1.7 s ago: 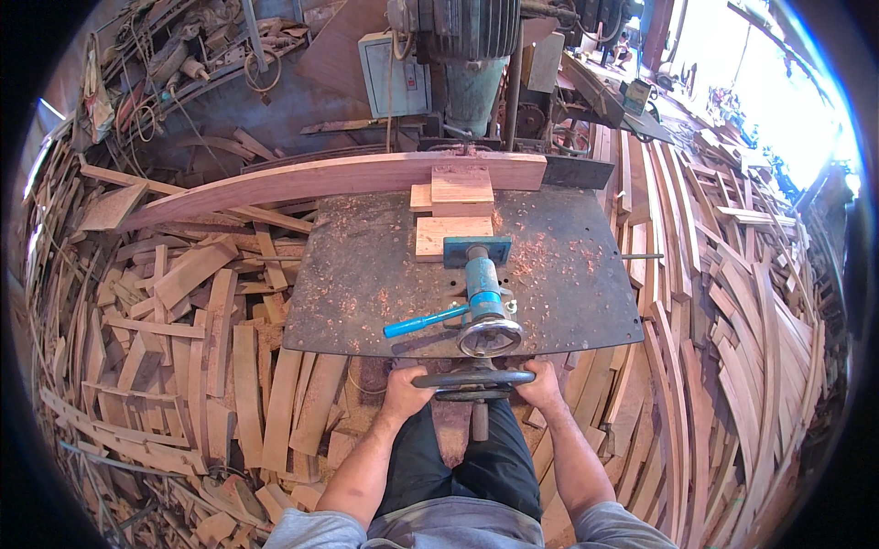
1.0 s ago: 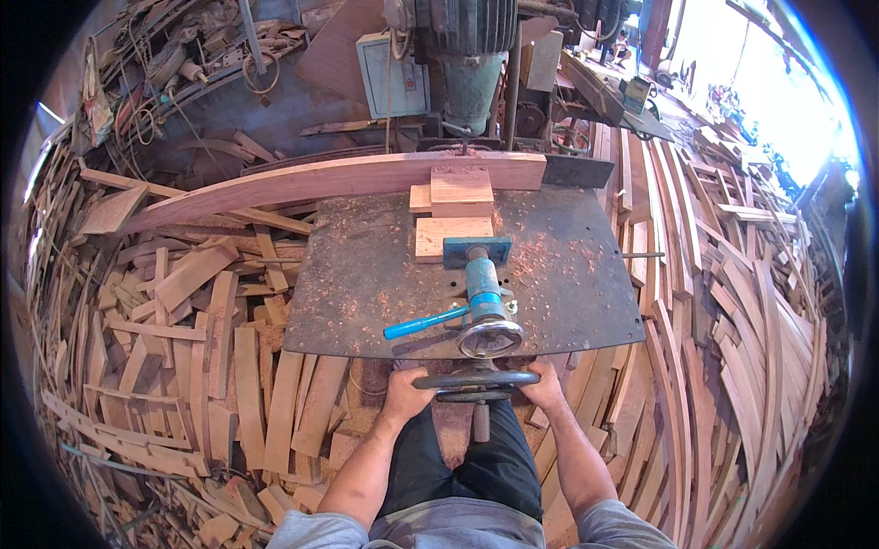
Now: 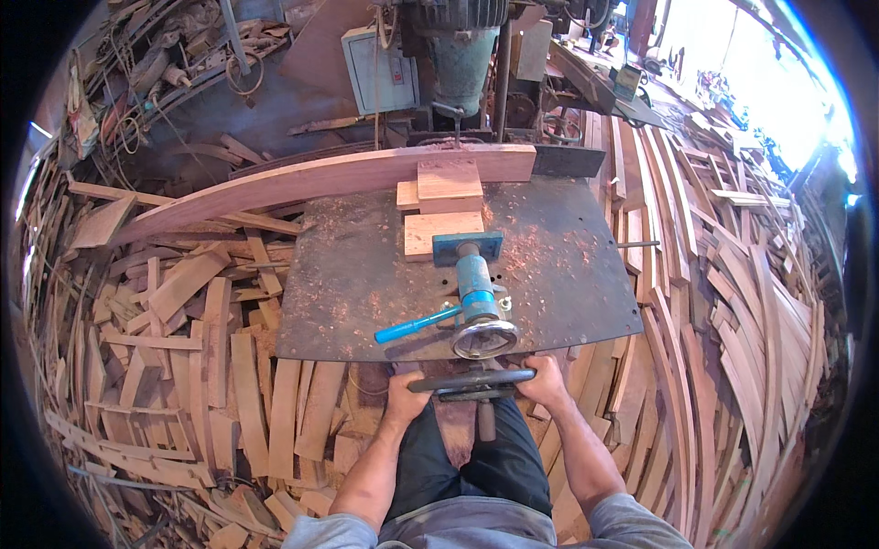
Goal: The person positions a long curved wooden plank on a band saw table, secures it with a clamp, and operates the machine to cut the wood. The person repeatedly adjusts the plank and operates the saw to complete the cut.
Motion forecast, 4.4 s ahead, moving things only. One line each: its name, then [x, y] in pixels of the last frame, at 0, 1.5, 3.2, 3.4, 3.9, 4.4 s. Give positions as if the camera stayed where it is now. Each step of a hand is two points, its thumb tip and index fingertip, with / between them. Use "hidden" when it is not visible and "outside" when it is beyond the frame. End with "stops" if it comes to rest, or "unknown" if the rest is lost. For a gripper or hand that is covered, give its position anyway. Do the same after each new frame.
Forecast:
left hand: [434, 382]/[424, 391] [434, 381]/[421, 393] [430, 388]/[420, 396] [431, 383]/[423, 389] [429, 377]/[422, 371] [351, 375]/[347, 373]
right hand: [512, 369]/[528, 379] [512, 370]/[529, 381] [508, 374]/[528, 382] [510, 370]/[525, 376] [514, 364]/[523, 358] [574, 229]/[583, 213]

